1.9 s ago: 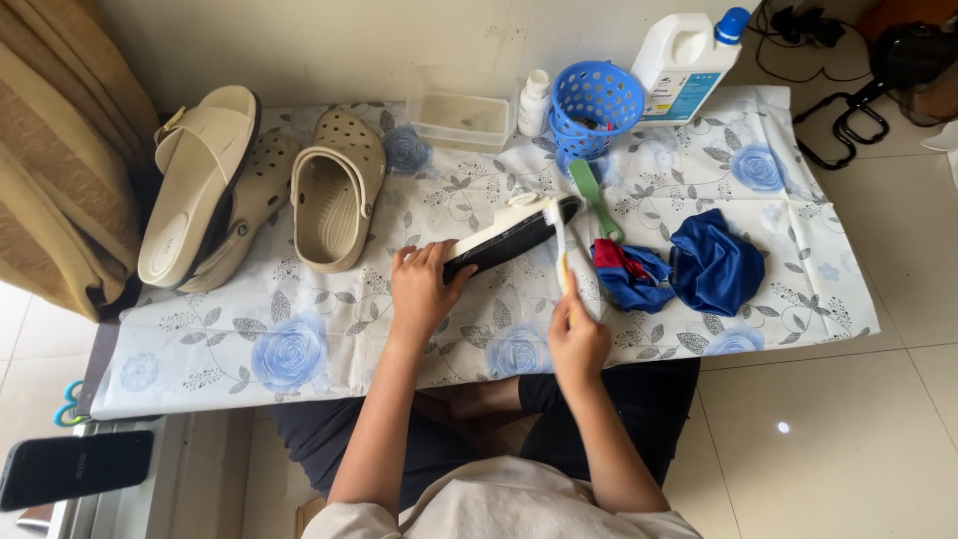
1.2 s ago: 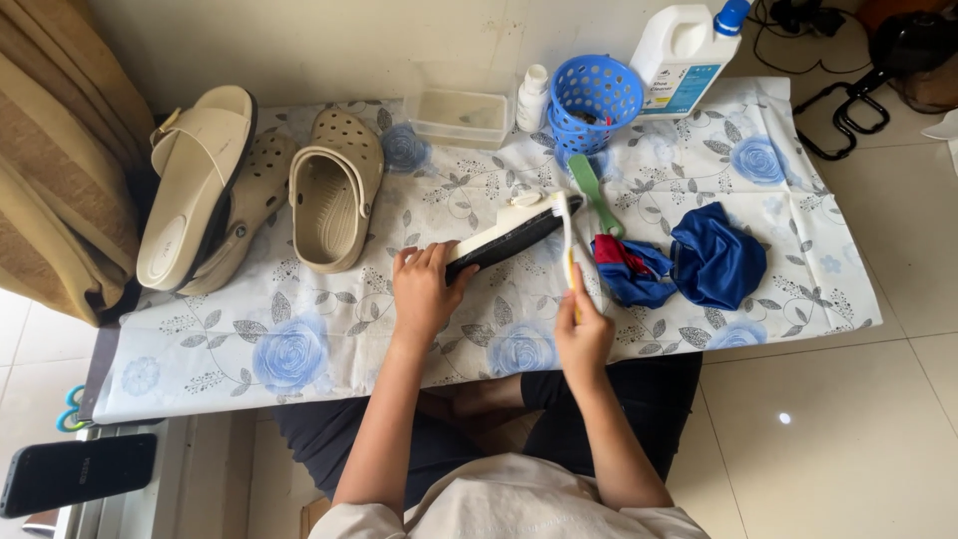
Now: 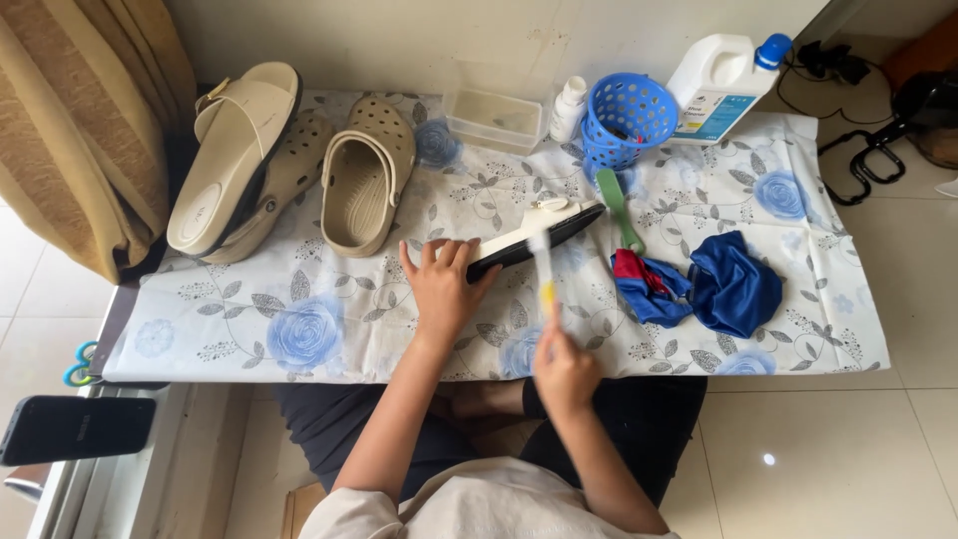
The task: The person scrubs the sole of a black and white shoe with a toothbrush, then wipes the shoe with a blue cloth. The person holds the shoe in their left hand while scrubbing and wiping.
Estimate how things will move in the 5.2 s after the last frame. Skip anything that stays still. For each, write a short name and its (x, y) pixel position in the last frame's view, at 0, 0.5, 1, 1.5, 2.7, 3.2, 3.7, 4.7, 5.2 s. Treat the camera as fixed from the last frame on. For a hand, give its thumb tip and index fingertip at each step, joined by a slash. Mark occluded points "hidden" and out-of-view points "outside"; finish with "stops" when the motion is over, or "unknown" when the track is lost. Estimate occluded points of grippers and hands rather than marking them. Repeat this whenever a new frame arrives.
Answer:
white and yellow toothbrush: (548, 289) (510, 304) (604, 267) (520, 290) (604, 261) (513, 298) (533, 283) (505, 299) (518, 289)
right hand: (554, 329)/(553, 304) (528, 341)/(520, 316) (602, 307)/(606, 280) (536, 330)/(530, 303) (604, 292)/(600, 276) (525, 335)/(520, 310) (545, 323)/(542, 296) (518, 336)/(512, 310) (534, 327)/(530, 300)

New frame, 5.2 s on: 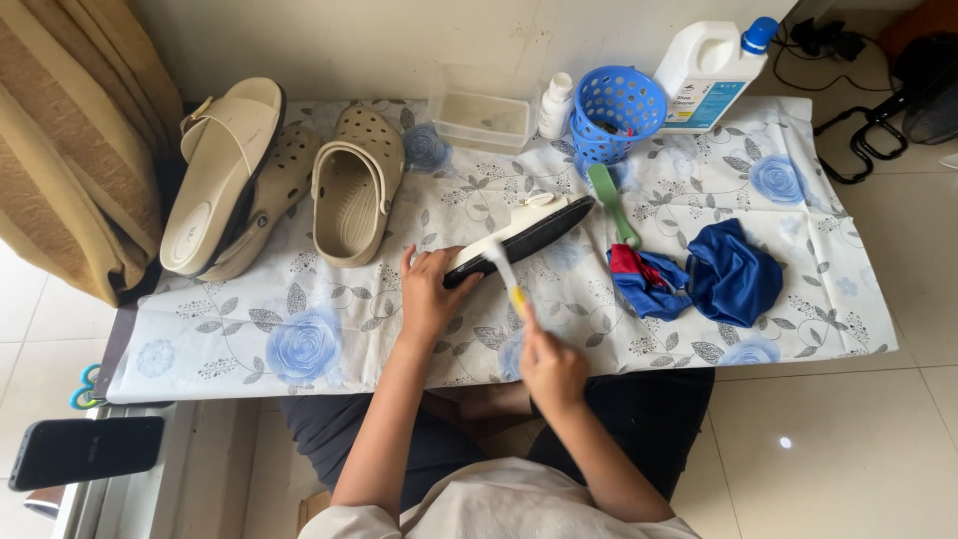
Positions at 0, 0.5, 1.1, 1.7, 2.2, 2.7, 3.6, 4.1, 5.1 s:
white and yellow toothbrush: (515, 293) (594, 256) (570, 266) (558, 269) (550, 281) (536, 283) (505, 305) stops
right hand: (533, 331)/(527, 304) (594, 292)/(598, 269) (573, 301)/(576, 275) (565, 309)/(564, 285) (558, 318)/(557, 291) (543, 322)/(541, 296) (525, 343)/(517, 315) (517, 347)/(510, 319) (528, 339)/(516, 316)

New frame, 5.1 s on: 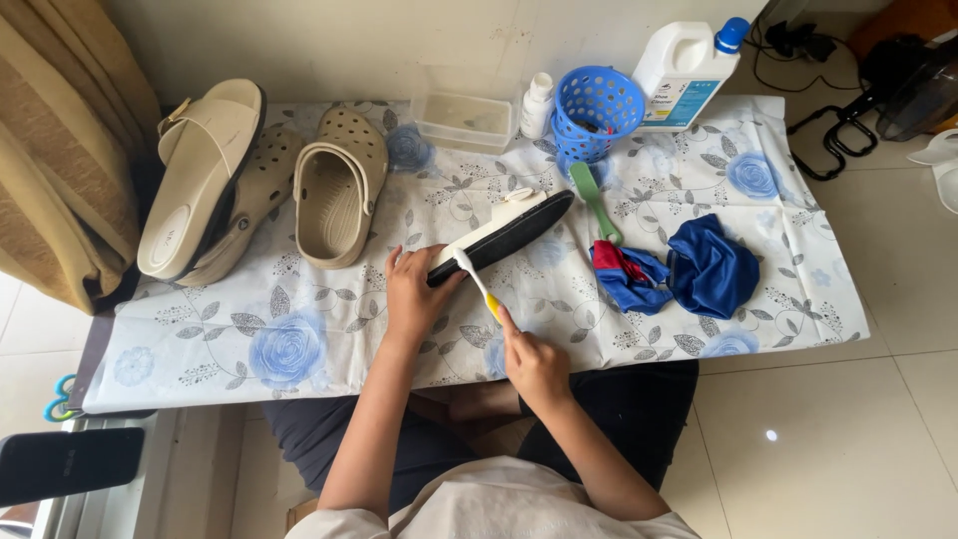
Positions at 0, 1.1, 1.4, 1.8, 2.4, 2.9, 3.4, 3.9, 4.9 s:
white and yellow toothbrush: (488, 298) (563, 255) (561, 253) (569, 249) (489, 305) (520, 278) (469, 314) (554, 261) (588, 247)
right hand: (513, 333)/(500, 311) (564, 290)/(564, 267) (566, 291)/(565, 268) (573, 287)/(573, 263) (506, 339)/(500, 315) (533, 316)/(530, 290) (496, 342)/(482, 321) (563, 297)/(561, 273) (591, 279)/(591, 257)

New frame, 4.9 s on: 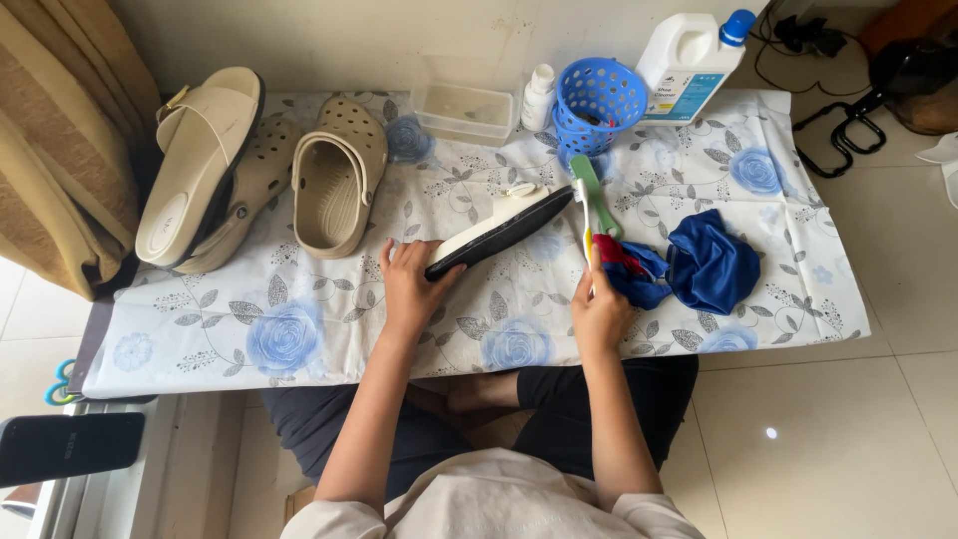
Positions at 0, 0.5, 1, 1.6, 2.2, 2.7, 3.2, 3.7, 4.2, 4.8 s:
white and yellow toothbrush: (588, 240) (543, 259) (504, 280) (536, 260) (482, 296) (494, 290) (483, 296) (524, 267) (510, 276) (576, 236)
right hand: (591, 272)/(591, 250) (551, 294)/(549, 270) (517, 316)/(513, 290) (542, 297)/(542, 272) (503, 330)/(492, 303) (511, 325)/(502, 299) (506, 329)/(495, 303) (531, 306)/(528, 280) (523, 314)/(520, 288) (575, 272)/(575, 250)

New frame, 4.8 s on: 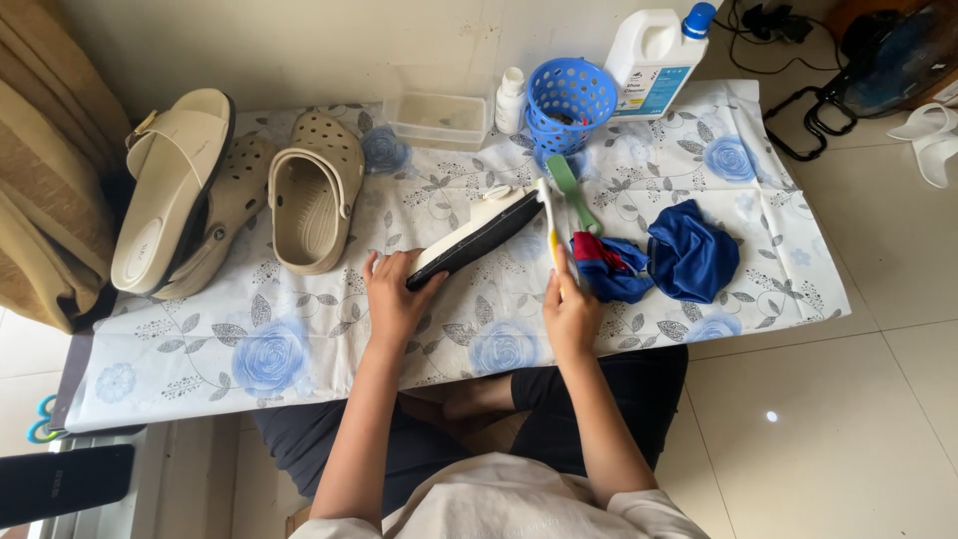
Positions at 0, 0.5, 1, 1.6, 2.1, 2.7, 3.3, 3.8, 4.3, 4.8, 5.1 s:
white and yellow toothbrush: (554, 238) (533, 247) (532, 249) (444, 321) (494, 280) (485, 293) (515, 264) (555, 239) (556, 237) (530, 248) (520, 264)
right hand: (555, 274)/(553, 252) (543, 284)/(540, 261) (541, 288)/(539, 262) (469, 355)/(455, 331) (511, 315)/(503, 290) (503, 327)/(494, 302) (522, 300)/(518, 276) (557, 273)/(558, 252) (556, 270)/(562, 248) (535, 287)/(536, 264) (530, 298)/(530, 272)

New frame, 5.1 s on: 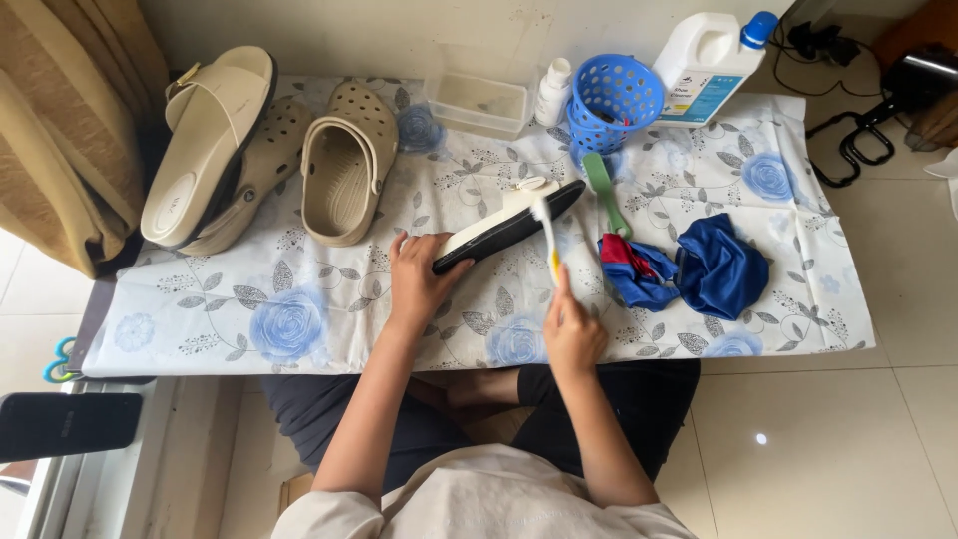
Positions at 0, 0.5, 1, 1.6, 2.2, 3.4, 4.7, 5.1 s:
white and yellow toothbrush: (552, 258) (555, 255) (503, 287) (572, 239) (504, 284) (500, 286) (581, 239) (585, 238)
right hand: (558, 293)/(562, 267) (560, 292)/(561, 267) (521, 319)/(514, 298) (568, 282)/(570, 256) (523, 318)/(513, 294) (522, 320)/(510, 296) (587, 275)/(589, 251) (589, 275)/(590, 251)

